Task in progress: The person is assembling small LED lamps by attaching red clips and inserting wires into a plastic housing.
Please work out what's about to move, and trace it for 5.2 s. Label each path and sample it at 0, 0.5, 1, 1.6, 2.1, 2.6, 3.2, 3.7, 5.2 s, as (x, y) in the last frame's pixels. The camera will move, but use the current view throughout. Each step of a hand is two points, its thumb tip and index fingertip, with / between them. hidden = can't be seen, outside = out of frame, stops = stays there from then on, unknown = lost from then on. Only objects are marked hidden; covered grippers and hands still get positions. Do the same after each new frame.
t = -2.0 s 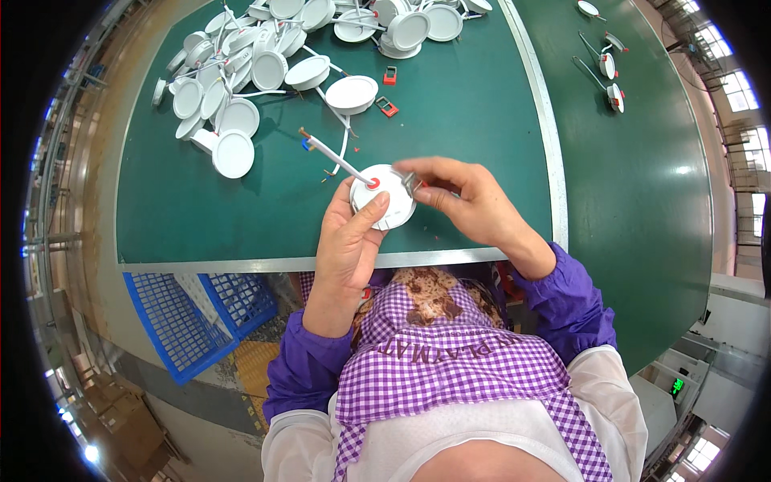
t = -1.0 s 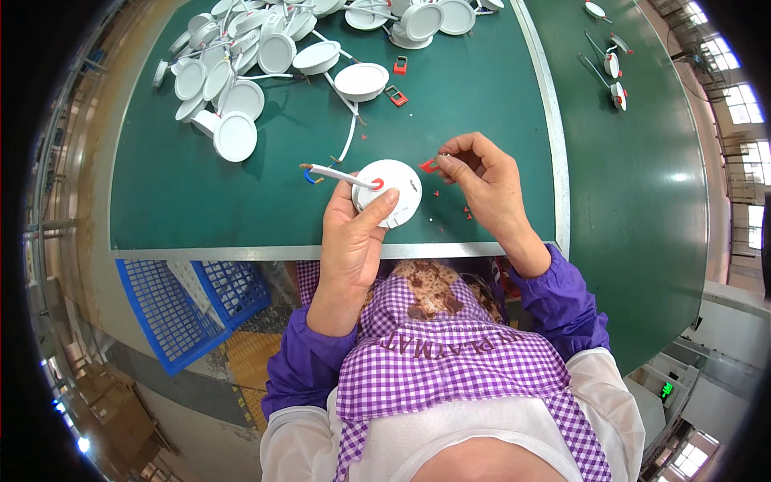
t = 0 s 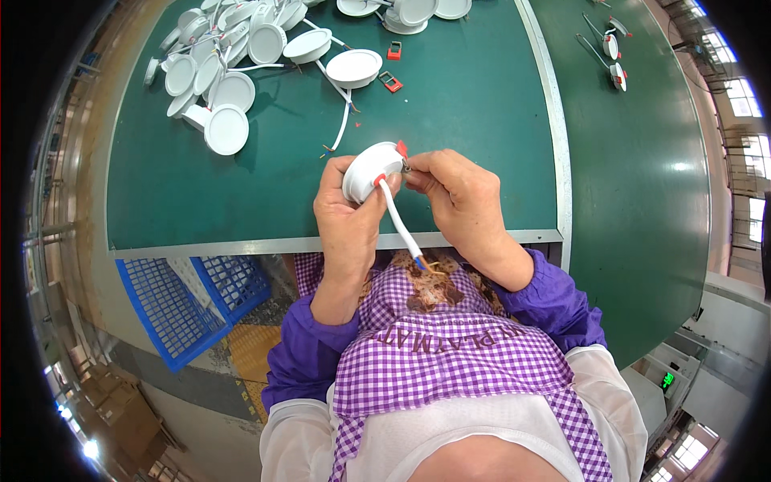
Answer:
round white LED lamp with cable: (372, 171) (372, 201) (376, 198) (357, 181) (380, 185) (379, 171) (375, 170) (385, 186) (410, 223)
red-tipped metal spring clip: (402, 154) (399, 181) (392, 173) (384, 204) (399, 215) hidden hidden hidden hidden
red-tipped metal spring clip: (394, 51) (394, 51) (394, 51) (429, 54) (452, 57) (412, 132) (405, 154) (414, 166) (427, 219)
left hand: (393, 175)/(371, 164) (407, 206)/(388, 179) (390, 195)/(380, 167) (351, 186)/(348, 154) (390, 191)/(378, 160) (388, 179)/(376, 156) (394, 180)/(381, 156) (405, 201)/(394, 172) (419, 253)/(422, 196)
right hand: (417, 174)/(415, 163) (412, 194)/(407, 190) (423, 103)/(415, 94) (439, 61)/(433, 52) (447, 61)/(454, 47) (428, 134)/(428, 124) (418, 179)/(417, 166) (421, 185)/(419, 154) (433, 201)/(453, 210)

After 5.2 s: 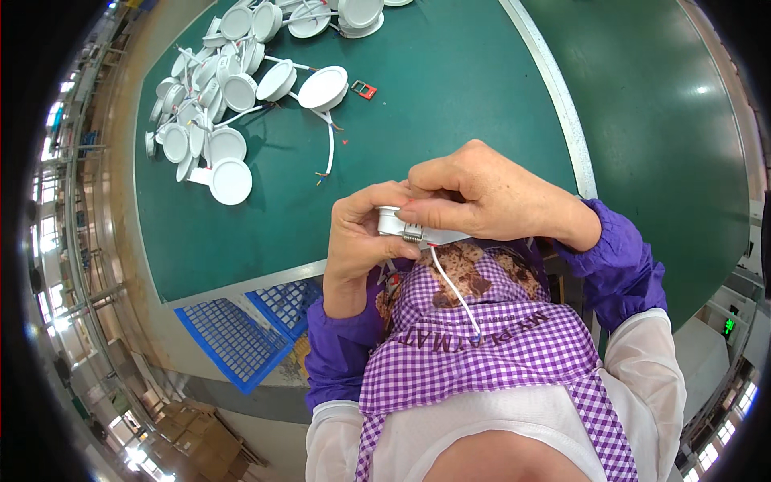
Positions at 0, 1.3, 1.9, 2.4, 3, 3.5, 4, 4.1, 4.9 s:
round white LED lamp with cable: (416, 225) outside stops
red-tipped metal spring clip: (364, 89) (394, 83) (422, 159) (424, 177) (425, 185) (423, 186) (421, 184) (421, 183) (420, 221)
left hand: (419, 259)/(409, 203) (396, 97)/(391, 88) (417, 162)/(421, 154) (413, 183)/(419, 175) (414, 188)/(421, 184) (415, 189)/(420, 188) (414, 188)/(420, 185) (414, 187)/(420, 185) (409, 222)/(418, 216)
right hand: (411, 211)/(442, 210) (458, 134)/(448, 129) (446, 162)/(441, 163) (442, 167)/(438, 175) unknown

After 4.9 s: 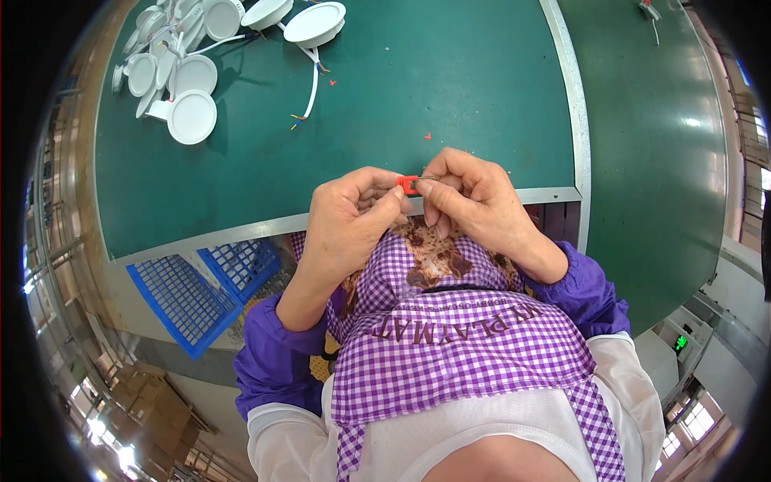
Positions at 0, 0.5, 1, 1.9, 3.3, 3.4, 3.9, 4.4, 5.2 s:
red-tipped metal spring clip: (411, 186) (410, 193) (413, 266) (378, 212) (407, 202) stops
left hand: (396, 184)/(407, 180) (393, 193)/(403, 194) (404, 227)/(411, 286) (346, 183)/(394, 211) (385, 183)/(408, 190) (386, 185)/(408, 192) (388, 185)/(408, 195) (381, 181)/(395, 196) (377, 175)/(404, 197)
right hand: (424, 183)/(426, 193) (427, 191)/(432, 203) (423, 255)/(427, 257) (453, 174)/(437, 177) (431, 197)/(433, 196) (431, 198)/(433, 201) (429, 201)/(432, 204) (439, 171)/(421, 200) (433, 173)/(427, 213)

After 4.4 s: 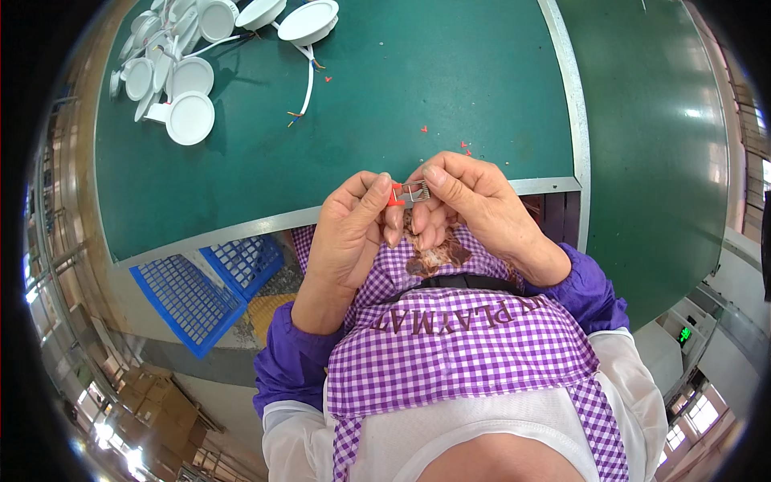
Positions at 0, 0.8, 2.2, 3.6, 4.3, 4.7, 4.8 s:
left hand: (377, 175)/(391, 189) (373, 169)/(400, 190) (378, 175)/(404, 208) (380, 175)/(395, 198) (393, 178)/(383, 202) (388, 179)/(375, 207) (382, 172)/(371, 201)
right hand: (433, 164)/(416, 193) (428, 166)/(423, 206) (427, 181)/(418, 188) (425, 195)/(410, 207) (423, 194)/(419, 220) (411, 197)/(418, 222) (409, 191)/(416, 216)

